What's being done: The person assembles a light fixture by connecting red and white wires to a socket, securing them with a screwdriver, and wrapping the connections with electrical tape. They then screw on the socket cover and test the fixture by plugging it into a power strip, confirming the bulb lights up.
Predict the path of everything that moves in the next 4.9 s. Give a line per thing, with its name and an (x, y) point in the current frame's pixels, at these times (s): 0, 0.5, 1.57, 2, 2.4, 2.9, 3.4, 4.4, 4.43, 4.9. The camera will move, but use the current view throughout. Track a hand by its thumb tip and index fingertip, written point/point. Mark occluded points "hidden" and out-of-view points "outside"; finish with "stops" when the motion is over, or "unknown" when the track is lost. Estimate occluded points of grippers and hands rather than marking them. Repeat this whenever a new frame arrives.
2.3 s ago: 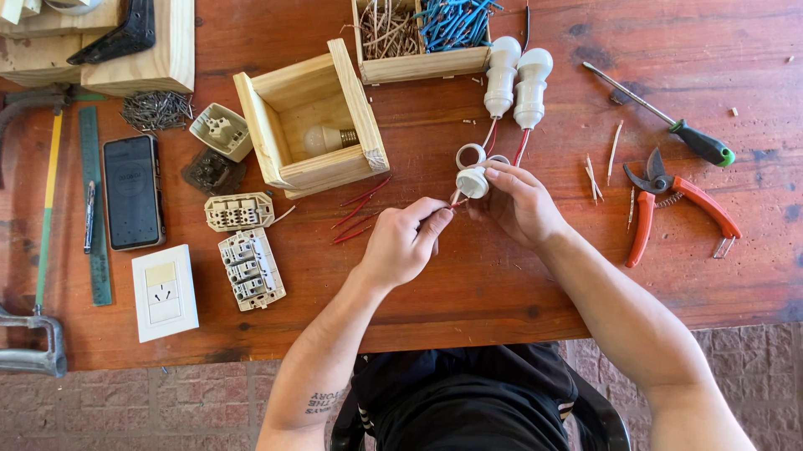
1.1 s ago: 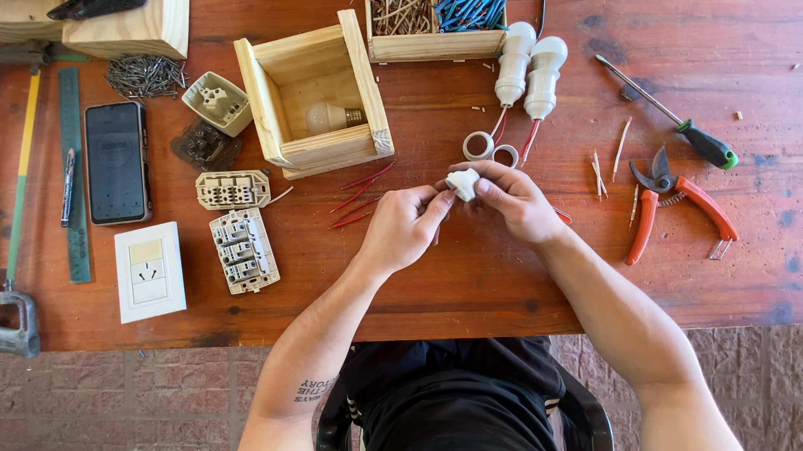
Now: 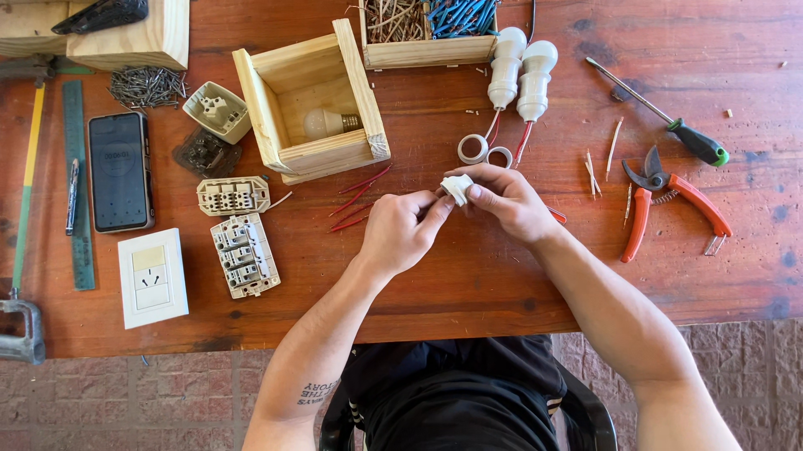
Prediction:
left hand: (448, 198)/(439, 224) (445, 198)/(435, 224) (447, 209)/(441, 232) (452, 203)/(444, 226) (449, 212)/(441, 235) (445, 200)/(452, 205) (440, 207)/(435, 179) (457, 202)/(448, 181) stops
right hand: (469, 185)/(449, 171) (476, 181)/(456, 174) (474, 188)/(464, 177) (475, 188)/(464, 180) (464, 203)/(462, 187) (460, 200)/(461, 181) (474, 182)/(471, 165) (482, 178)/(470, 163) stops

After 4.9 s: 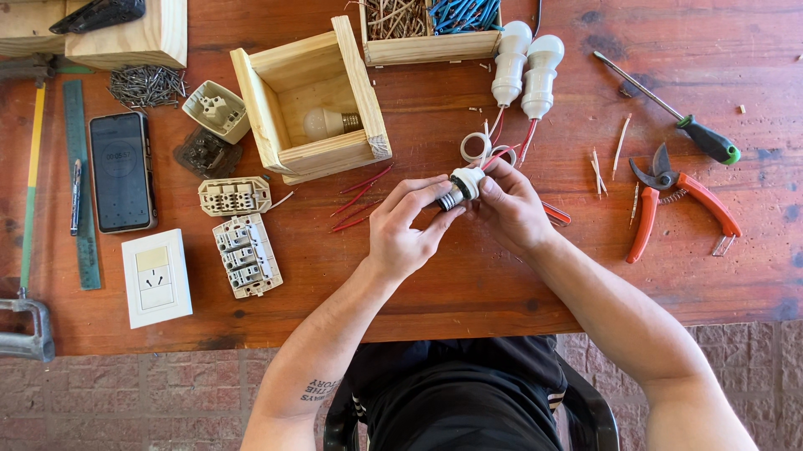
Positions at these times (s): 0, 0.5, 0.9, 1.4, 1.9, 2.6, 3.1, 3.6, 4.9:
white socket base cap: (469, 182) (473, 176) (467, 163) (471, 170) (475, 173) (481, 176) (473, 191) stops
metal socket core with red and white wires: (450, 195) (441, 191) (427, 175) (436, 182) (436, 183) (439, 184) (450, 194) (444, 189) (451, 192)
left hand: (459, 205)/(451, 184) (450, 199)/(437, 177) (430, 185)/(422, 162) (443, 191)/(431, 168) (443, 191)/(430, 169) (443, 192)/(434, 169) (459, 202)/(451, 179) (452, 199)/(442, 175) (457, 202)/(445, 178)
right hand: (482, 179)/(469, 166) (487, 175)/(477, 162) (489, 166)/(486, 144) (462, 182)/(458, 179) (461, 182)/(459, 189) (476, 192)/(476, 159) (457, 212)/(466, 173) (464, 200)/(467, 171) (463, 198)/(467, 174)

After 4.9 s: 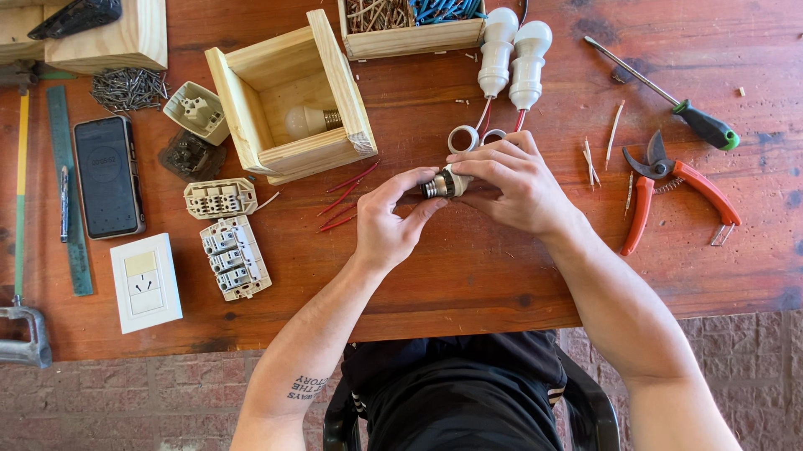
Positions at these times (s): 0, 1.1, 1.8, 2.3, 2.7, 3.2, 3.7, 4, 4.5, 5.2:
white socket base cap: (458, 180) (453, 188) (431, 174) (424, 177) (421, 174) (422, 175) (427, 180) (426, 175) (429, 170) (435, 175)
metal socket core with red and white wires: (438, 187) (448, 203) (428, 190) (430, 188) (431, 185) (431, 186) (436, 192) (438, 183) (440, 178) (455, 182)
flared white socket collar: (463, 139) (463, 139) (463, 139) (460, 146) (458, 187) stops
white threaded socket ring: (494, 135) (494, 135) (494, 135) (494, 135) (494, 135) (491, 152) (496, 146) (469, 190) (452, 185) (449, 180)
left hand: (444, 197)/(431, 172) (436, 206)/(427, 159) (434, 202)/(427, 156) (437, 202)/(431, 160) (440, 202)/(423, 150) (435, 198)/(422, 152) (435, 206)/(429, 164) (437, 198)/(424, 158) (431, 185)/(431, 155) (433, 189)/(434, 166)
right hand: (451, 193)/(452, 169) (447, 207)/(459, 176) (454, 197)/(464, 155) (456, 154)/(457, 131) (455, 208)/(462, 168) (476, 164)/(474, 139) (490, 166)/(493, 131) (460, 212)/(470, 180) (450, 198)/(453, 177) (445, 196)/(458, 169)

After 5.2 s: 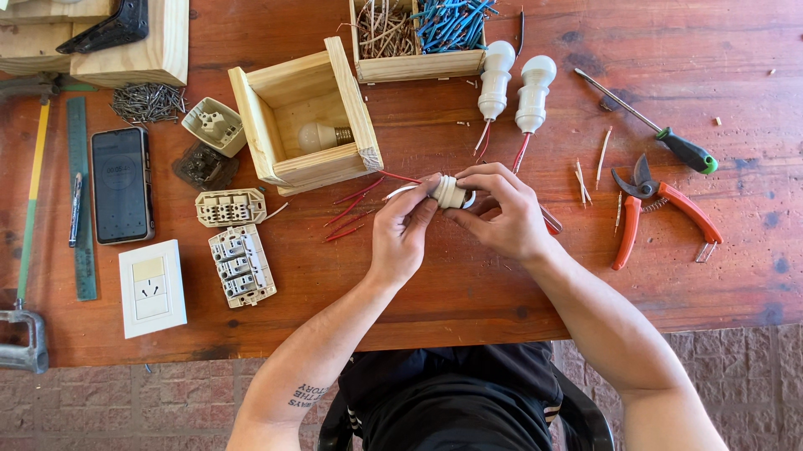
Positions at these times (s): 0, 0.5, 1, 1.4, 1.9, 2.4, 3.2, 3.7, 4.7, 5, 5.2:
right hand: (447, 208)/(459, 183) (453, 195)/(457, 168) (453, 206)/(459, 182) (452, 199)/(458, 171) (449, 200)/(455, 170) (446, 203)/(448, 173) (472, 186)/(456, 192) (452, 202)/(455, 174) (462, 187)/(453, 182) (481, 177)/(468, 173) (471, 185)/(459, 173)

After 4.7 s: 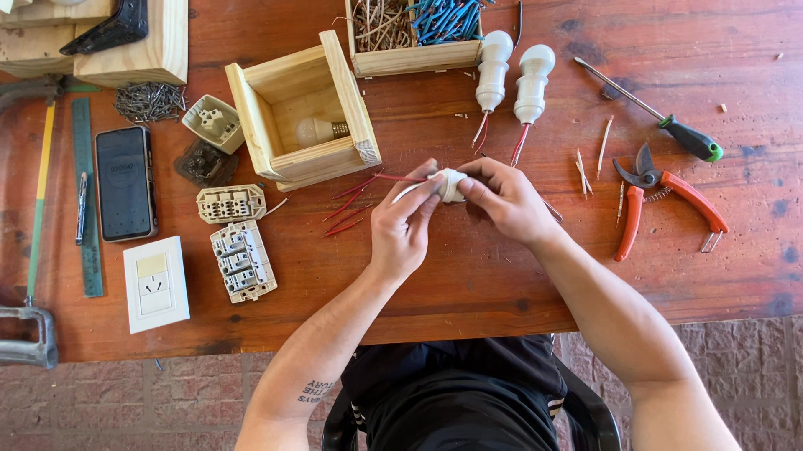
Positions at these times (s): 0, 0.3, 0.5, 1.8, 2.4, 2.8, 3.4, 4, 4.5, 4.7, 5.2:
white socket base cap: (442, 183) (448, 174) (430, 182) (427, 188) (423, 185) (426, 188) (426, 186) (427, 188) (434, 199) (430, 189) (416, 192)
white threaded socket ring: (455, 185) (462, 177) (449, 185) (445, 188) (441, 185) (445, 188) (445, 185) (446, 191) (452, 202) (447, 190) (449, 193)
white light bulb with metal screw base: (317, 130) (317, 130) (317, 130) (317, 130) (317, 130) (317, 130) (317, 130) (317, 130) (317, 130) (317, 130) (310, 114)
left hand: (436, 195)/(444, 179) (441, 201)/(434, 170) (440, 201)/(430, 164) (443, 204)/(434, 171) (438, 201)/(429, 165) (442, 206)/(434, 169) (442, 200)/(434, 166) (442, 204)/(435, 170) (450, 216)/(445, 181) (447, 203)/(438, 175) (458, 206)/(446, 226)
right hand: (461, 179)/(452, 175) (479, 169)/(467, 166) (469, 176)/(458, 165) (457, 208)/(458, 169) (452, 205)/(453, 158) (487, 163)/(471, 218) (461, 196)/(457, 167) (462, 187)/(453, 191) (468, 189)/(470, 217) (464, 174)/(467, 175) (314, 127)/(327, 129)

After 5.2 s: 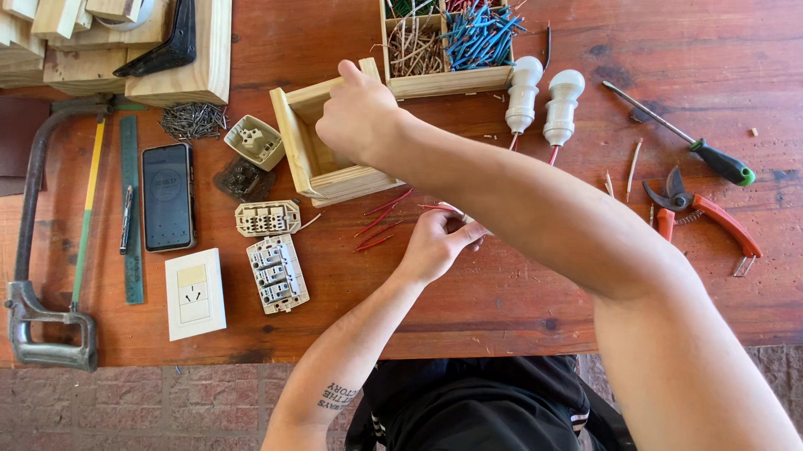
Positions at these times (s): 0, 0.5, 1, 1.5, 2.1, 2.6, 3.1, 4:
white socket base cap: (448, 209) (467, 209) (447, 205) (446, 210) (447, 208) (446, 209) (452, 211) (454, 216)
flared white socket collar: (495, 213) (496, 215) (472, 209) (478, 215) (480, 211) (481, 209) (486, 212) (490, 218)
white threaded socket ring: (479, 210) (482, 213) (459, 207) (462, 212) (463, 209) (463, 209) (469, 212) (471, 218)
white light bulb with metal screw base: (351, 136) (344, 117) (531, 208) (525, 220) (518, 215) (510, 210) (517, 214) (520, 219)
left hand: (489, 224)/(476, 243) (472, 212)/(477, 204) (433, 203)/(452, 211) (450, 213)/(458, 201) (459, 218)/(458, 197) (461, 228)/(452, 193) (468, 230)/(457, 191) (472, 236)/(464, 195)
right hand: (349, 146)/(361, 147) (360, 146)/(310, 104) (536, 239)/(548, 189) (522, 246)/(530, 203) (515, 238)/(520, 195) (517, 216)/(510, 189) (538, 187)/(519, 215) (534, 184)/(535, 240)

